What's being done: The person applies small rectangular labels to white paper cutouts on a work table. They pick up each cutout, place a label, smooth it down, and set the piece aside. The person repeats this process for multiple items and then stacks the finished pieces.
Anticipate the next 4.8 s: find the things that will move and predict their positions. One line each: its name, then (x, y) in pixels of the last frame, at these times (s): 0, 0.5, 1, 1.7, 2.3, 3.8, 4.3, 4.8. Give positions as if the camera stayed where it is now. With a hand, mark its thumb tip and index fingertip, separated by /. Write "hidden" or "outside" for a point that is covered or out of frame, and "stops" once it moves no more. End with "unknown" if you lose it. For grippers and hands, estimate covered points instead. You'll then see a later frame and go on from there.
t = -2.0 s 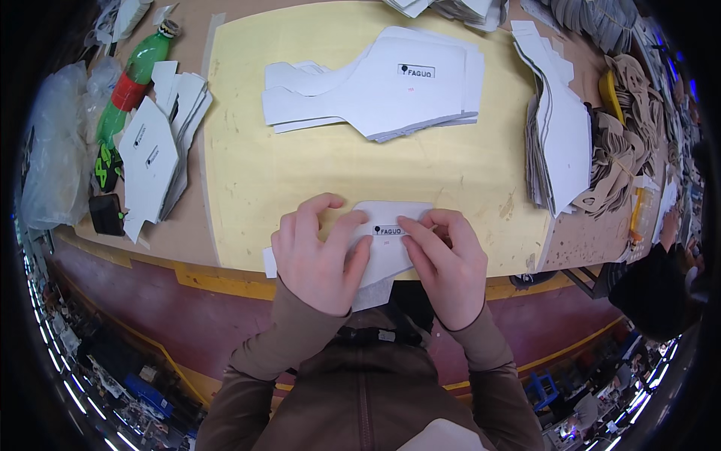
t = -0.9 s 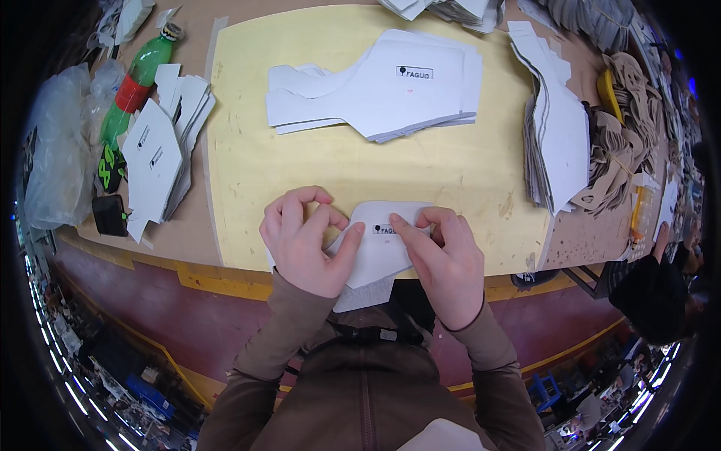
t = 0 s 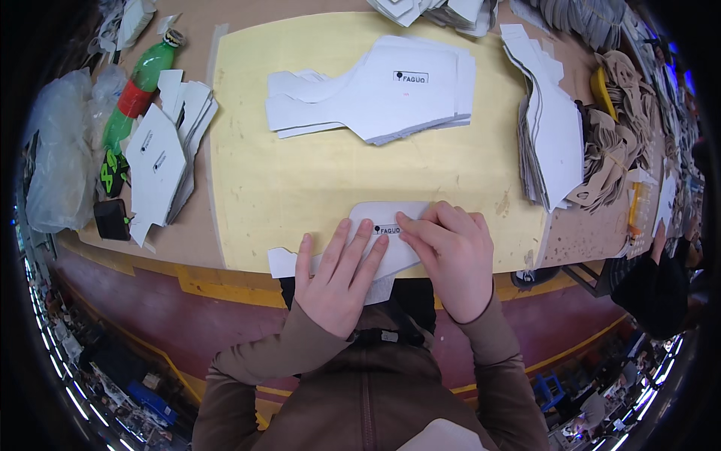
white cutout with FAGUO label: (390, 253) (377, 240) (393, 241) (393, 207) (401, 196) (386, 197) (381, 202) (420, 187)
left hand: (357, 271)/(379, 241) (355, 248)/(357, 207) (359, 282)/(371, 269) (360, 193)/(344, 183) (361, 170)/(356, 146) (362, 242)/(366, 225) (366, 176)/(367, 130) (415, 183)/(408, 170)
right hand: (408, 236)/(404, 220) (457, 207)/(462, 186) (470, 261)/(480, 258) (400, 254)/(396, 242) (416, 245)/(412, 235) (399, 211)/(387, 221) (392, 216)/(383, 214) (442, 178)/(426, 187)

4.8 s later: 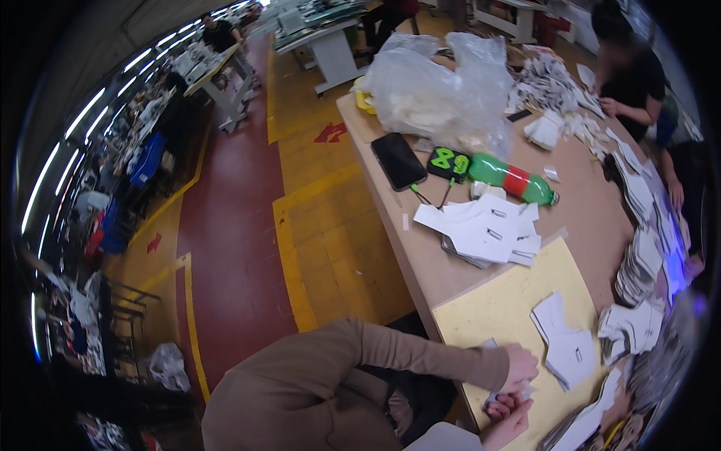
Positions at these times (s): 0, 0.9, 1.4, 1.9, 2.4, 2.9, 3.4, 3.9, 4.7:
white cutout with FAGUO label: (505, 392) (490, 389) (491, 394) (491, 395) (491, 384) (481, 401) (491, 218) stops
white cutout with FAGUO label: (566, 347) (566, 347) (566, 347) (566, 347) (566, 347) (566, 347) (566, 347) (566, 347) (549, 378)
small rectangular FAGUO label: (579, 354) (579, 354) (579, 354) (579, 354) (579, 354) (579, 354) (579, 354) (579, 354) (563, 385)
left hand: (513, 388)/(518, 380) (491, 372)/(500, 374) (488, 387)/(507, 385) (489, 400)/(509, 389) (473, 403)/(504, 383) (465, 406)/(495, 416) (503, 204)/(514, 177) (550, 350)/(572, 324) (541, 366)/(545, 359)
right hand: (523, 399)/(510, 395) (504, 416)/(492, 420) (500, 415)/(515, 406) (495, 420)/(503, 416) (469, 397)/(502, 384) (510, 429)/(532, 420) (498, 413)/(516, 406) (499, 405)/(515, 400) (521, 417)/(545, 409)

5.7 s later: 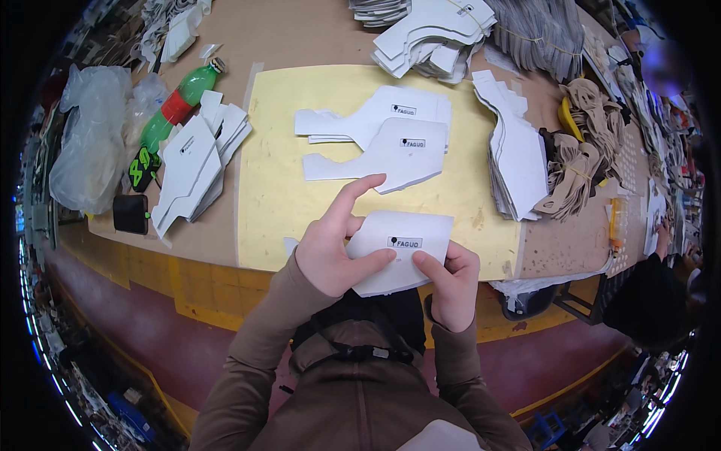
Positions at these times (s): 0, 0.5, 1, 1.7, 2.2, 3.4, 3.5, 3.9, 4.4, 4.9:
white cutout with FAGUO label: (390, 257) (389, 260) (377, 225) (369, 230) (368, 229) (377, 227) (379, 228) (380, 230) (365, 231) (372, 231)
small rectangular FAGUO label: (406, 242) (402, 246) (385, 223) (382, 220) (379, 220) (387, 219) (390, 219) (391, 227) (387, 228) (383, 230)
left hand: (385, 255)/(378, 180) (383, 259)/(380, 191) (404, 279)/(393, 252) (375, 269)/(378, 264) (380, 270)/(382, 262) (394, 267)/(394, 259) (396, 269)/(396, 260) (388, 277)/(392, 269) (392, 292)/(377, 277) (385, 281)/(381, 272)
right hand: (415, 254)/(409, 238) (414, 257)/(406, 242) (418, 266)/(405, 242) (393, 268)/(396, 251) (395, 268)/(400, 255) (412, 268)/(414, 259) (411, 269)/(415, 261) (412, 260)/(408, 245) (389, 277)/(387, 270) (401, 273)/(402, 265)

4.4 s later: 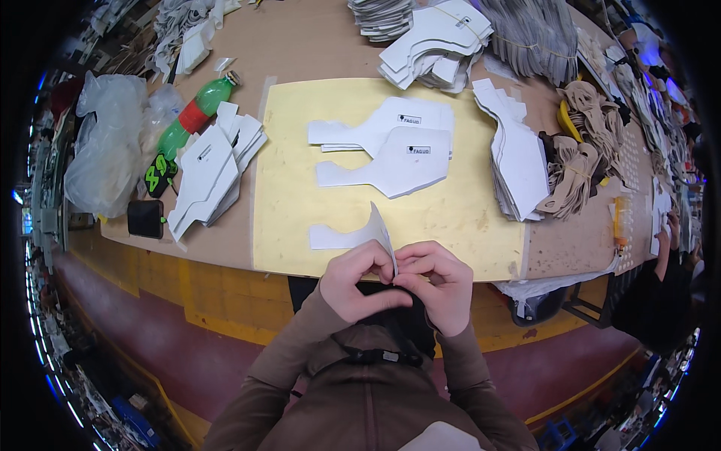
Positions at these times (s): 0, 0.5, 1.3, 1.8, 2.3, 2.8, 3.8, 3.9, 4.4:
white cutout with FAGUO label: (375, 233) (382, 233) (338, 260) (379, 245) (379, 246) (296, 264) (399, 297) (399, 283) (396, 259)
small rectangular FAGUO label: (396, 231) (392, 232) (347, 250) (366, 248) (382, 246) (396, 245) (411, 233) stops
left hand: (401, 292)/(387, 277) (395, 281)/(391, 273) (311, 303)/(318, 265) (377, 285)/(385, 273) (372, 288)/(378, 275) (248, 284)/(260, 268) (396, 300)/(398, 271) (396, 289)/(394, 268) (389, 250)/(383, 246)
right hand: (398, 277)/(397, 270) (410, 273)/(411, 266) (395, 283)/(397, 253) (396, 279)/(399, 262) (400, 271)/(406, 262) (420, 243)/(412, 240) (429, 295)/(421, 282) (431, 280)/(426, 268) (423, 251)/(423, 236)

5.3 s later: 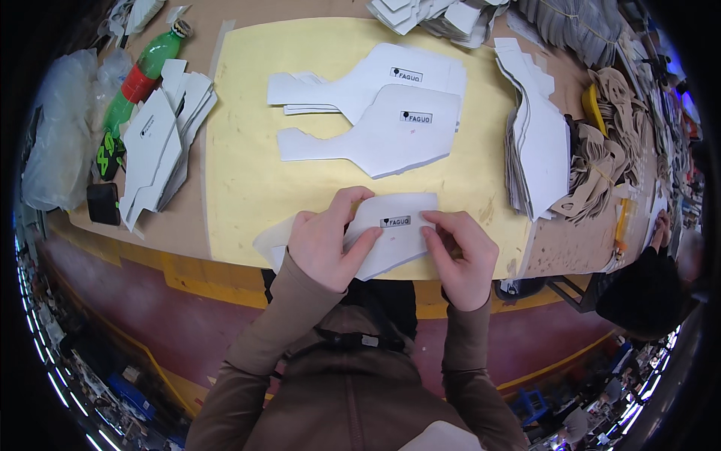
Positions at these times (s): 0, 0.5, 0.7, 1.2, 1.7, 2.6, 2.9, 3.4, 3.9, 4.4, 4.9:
left hand: (374, 231)/(367, 197) (374, 234)/(367, 200) (374, 235)/(369, 199) (373, 235)/(368, 199) (373, 235)/(368, 200) (374, 235)/(367, 198) (374, 235)/(367, 198) (373, 235)/(368, 198) (374, 235)/(369, 199) (375, 232)/(370, 194) (370, 234)/(366, 214)
right hand: (427, 231)/(429, 216) (427, 231)/(428, 216) (426, 231)/(427, 217) (425, 233)/(426, 217) (425, 232)/(424, 217) (425, 233)/(423, 216) (424, 241)/(416, 222) (422, 245)/(410, 229) (423, 245)/(409, 229) (423, 245)/(410, 229) (422, 240)/(411, 213)

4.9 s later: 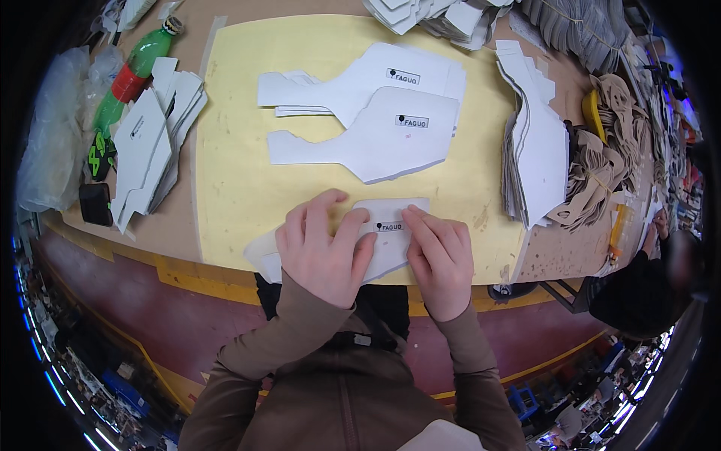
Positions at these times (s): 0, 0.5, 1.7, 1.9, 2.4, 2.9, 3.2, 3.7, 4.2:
white cutout with FAGUO label: (381, 246) (378, 244) (376, 245) (374, 244) (375, 241) (376, 241) (385, 276) (389, 303) (387, 305)
small rectangular FAGUO label: (390, 227) (390, 227) (390, 226) (391, 224) (390, 222) (391, 223) (402, 259) (409, 288) (406, 290)
left hand: (362, 238)/(358, 218) (365, 262)/(381, 234) (367, 267)/(390, 233) (369, 265)/(392, 233) (355, 270)/(378, 233) (360, 238)/(353, 204) (376, 267)/(363, 215) (386, 308)/(394, 203) (383, 311)/(397, 207)
right hand: (416, 244)/(405, 218) (412, 237)/(406, 218) (419, 221)/(432, 215) (415, 239)/(419, 223) (413, 259)/(404, 230) (428, 233)/(440, 207) (417, 260)/(416, 243) (424, 295)/(419, 279) (413, 297)/(408, 278)

